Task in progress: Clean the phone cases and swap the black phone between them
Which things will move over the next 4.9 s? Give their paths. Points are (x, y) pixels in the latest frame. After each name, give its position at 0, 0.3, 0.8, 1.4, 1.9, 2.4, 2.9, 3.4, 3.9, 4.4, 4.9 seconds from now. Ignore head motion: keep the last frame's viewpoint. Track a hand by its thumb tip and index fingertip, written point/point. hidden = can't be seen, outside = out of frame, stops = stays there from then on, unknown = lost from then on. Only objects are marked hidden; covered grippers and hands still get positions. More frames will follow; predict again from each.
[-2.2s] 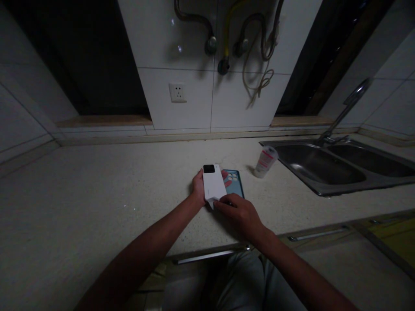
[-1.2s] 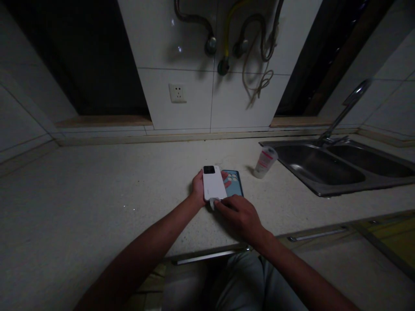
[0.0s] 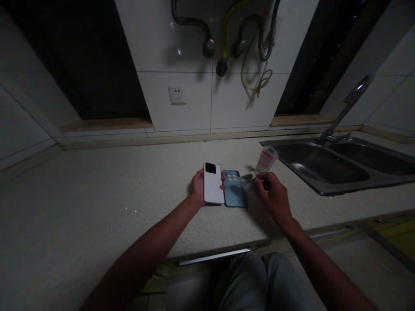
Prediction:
white smartphone with black screen: (213, 184) (213, 181) (219, 182) (220, 182) (226, 183) (228, 185) (229, 189) (229, 189) (224, 183) (228, 180) (221, 187)
blue phone case: (234, 189) (234, 189) (234, 189) (230, 187) (231, 183) (228, 186) (227, 189) (227, 190) (221, 183) (224, 181) (218, 188)
small white wipe: (246, 181) (257, 184) (282, 193) stops
left hand: (206, 168)/(219, 169) (207, 163)/(216, 169) (219, 173)/(212, 167) (213, 176)/(215, 171) (220, 181)/(215, 161) (222, 182)/(217, 162) (217, 171)/(217, 173) (218, 171)/(214, 175) (211, 168)/(208, 173) (215, 171)/(211, 169) (211, 175)/(210, 174)
right hand: (255, 181)/(254, 181) (260, 186)/(256, 179) (241, 187)/(239, 183) (231, 183)/(232, 177) (228, 185)/(230, 178) (230, 182)/(227, 179) (228, 186)/(224, 182) (227, 186)/(223, 183) (225, 188)/(224, 179) (225, 196)/(225, 178) (227, 189)/(223, 188)

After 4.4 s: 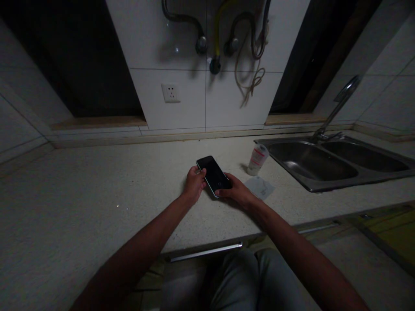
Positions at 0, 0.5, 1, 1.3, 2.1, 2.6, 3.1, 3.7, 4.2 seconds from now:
white smartphone with black screen: (214, 176) (209, 185) stops
blue phone case: (214, 178) (208, 185) stops
white and pink cleanser tube: (257, 160) (257, 160) (257, 160) (257, 160) (248, 161) (237, 170) (239, 176) (267, 159) (275, 159)
left hand: (207, 169)/(203, 167) (203, 173)/(202, 172) (202, 176)/(199, 181) (196, 170)/(194, 169) (210, 173)/(213, 171) (226, 183)/(223, 173) (225, 182)/(227, 180) (230, 184)/(234, 179) (252, 190)/(251, 193)
right hand: (215, 193)/(217, 175) (219, 186)/(215, 186) (217, 187)/(212, 187) (241, 170)/(237, 167) (247, 165)/(247, 164) (240, 176)/(238, 171) (244, 174)/(240, 172) (281, 157)/(269, 157) (290, 158)/(276, 162)

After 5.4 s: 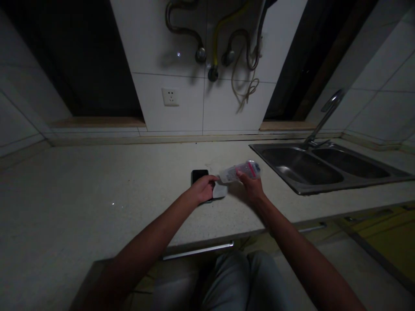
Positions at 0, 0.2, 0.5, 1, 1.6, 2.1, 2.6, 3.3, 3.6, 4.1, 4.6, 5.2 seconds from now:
small white wipe: (219, 191) (222, 195) (221, 193) (221, 194) (211, 194) (210, 190) (209, 191) (213, 185) (214, 183) (214, 182) (216, 183) (223, 188)
white and pink cleanser tube: (239, 172) (241, 175) (238, 175) (243, 173) (250, 168) (249, 169) (240, 175) (260, 166) (265, 167) (259, 162) stops
left hand: (218, 181)/(223, 178) (220, 186)/(226, 182) (219, 185)/(224, 180) (220, 186)/(223, 180) (223, 182)/(221, 181) (220, 181)/(221, 175) (219, 184)/(222, 178) (218, 174)/(220, 170) (215, 167)/(217, 170) (211, 168)/(213, 167) (216, 171)/(216, 170) (224, 176)/(223, 174)
right hand: (237, 172)/(240, 169) (237, 173)/(241, 171) (234, 175)/(237, 172) (241, 171)/(245, 169) (257, 164)/(253, 164) (249, 166)/(249, 166) (233, 176)/(234, 176) (251, 166)/(254, 168) (258, 165)/(263, 163) (250, 165)/(256, 167) (253, 167)/(261, 164) (249, 170)/(247, 168)

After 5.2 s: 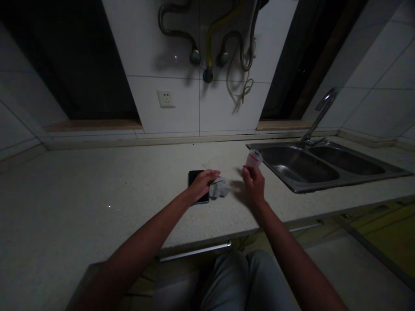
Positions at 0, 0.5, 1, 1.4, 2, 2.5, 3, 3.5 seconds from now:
white smartphone with black screen: (198, 186) (198, 186) (198, 186) (196, 187) (198, 178) stops
blue phone case: hidden hidden (198, 189) (197, 188) (200, 181) stops
small white wipe: (219, 188) (242, 177) (245, 193) stops
left hand: (220, 176)/(219, 174) (211, 178)/(212, 168) (209, 180)/(194, 173) (207, 180)/(193, 176) (202, 170)/(193, 169) (197, 164)/(190, 166) (199, 166)/(192, 168) (199, 166)/(193, 167)
right hand: (244, 170)/(243, 168) (242, 171)/(242, 170) (246, 173)/(245, 172) (220, 182)/(218, 182) (213, 170)/(212, 173) (210, 172)/(210, 179) (207, 179)/(206, 184) (207, 179)/(207, 184)

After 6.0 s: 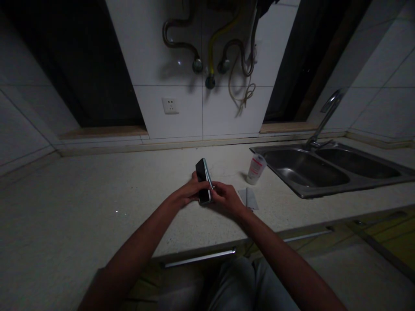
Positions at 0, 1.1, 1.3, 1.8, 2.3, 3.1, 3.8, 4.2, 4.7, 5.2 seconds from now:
white smartphone with black screen: (204, 181) (202, 186) (203, 186) (188, 174) (181, 179) (181, 186) stops
blue phone case: (208, 177) (202, 181) (210, 175) (217, 179) (209, 187) stops
left hand: (211, 185)/(203, 175) (198, 187)/(205, 182) (197, 190)/(207, 184) (194, 180)/(181, 171) (190, 182)/(175, 175) (189, 183)/(178, 184) (215, 192)/(218, 188) (216, 194)/(221, 191) (212, 192)/(216, 188) (189, 178)/(184, 174)
right hand: (210, 192)/(206, 188) (210, 196)/(210, 192) (217, 189)/(217, 188) (231, 178)/(233, 173) (221, 188)/(221, 185) (219, 192)/(219, 187) (276, 171)/(279, 168) (252, 172)/(256, 172) (251, 173)/(253, 173) (250, 175)/(252, 173)

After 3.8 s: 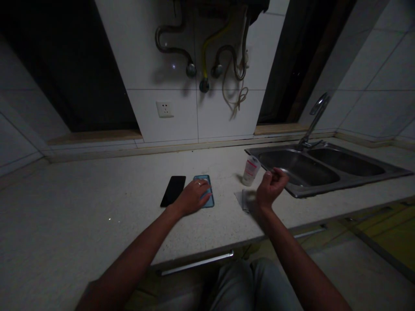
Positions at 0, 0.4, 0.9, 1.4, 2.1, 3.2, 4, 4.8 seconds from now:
white smartphone with black screen: (173, 191) (173, 191) (173, 191) (173, 191) (173, 191) (173, 191) (175, 192) (190, 193)
white and pink cleanser tube: (251, 170) (252, 168) (251, 170) (250, 172) (254, 172) (236, 183) (263, 170) (257, 169)
left hand: (211, 195)/(214, 191) (212, 197)/(217, 194) (208, 195)/(212, 191) (185, 182)/(180, 178) (204, 183)/(204, 176) (227, 193)/(225, 185) (183, 184)/(171, 179) (197, 181)/(190, 177)
right hand: (270, 172)/(273, 169) (247, 173)/(251, 174) (246, 174)/(248, 175) (245, 176)/(247, 175) (251, 173)/(250, 172) (240, 184)/(236, 181) (255, 171)/(260, 171) (249, 177)/(251, 171)

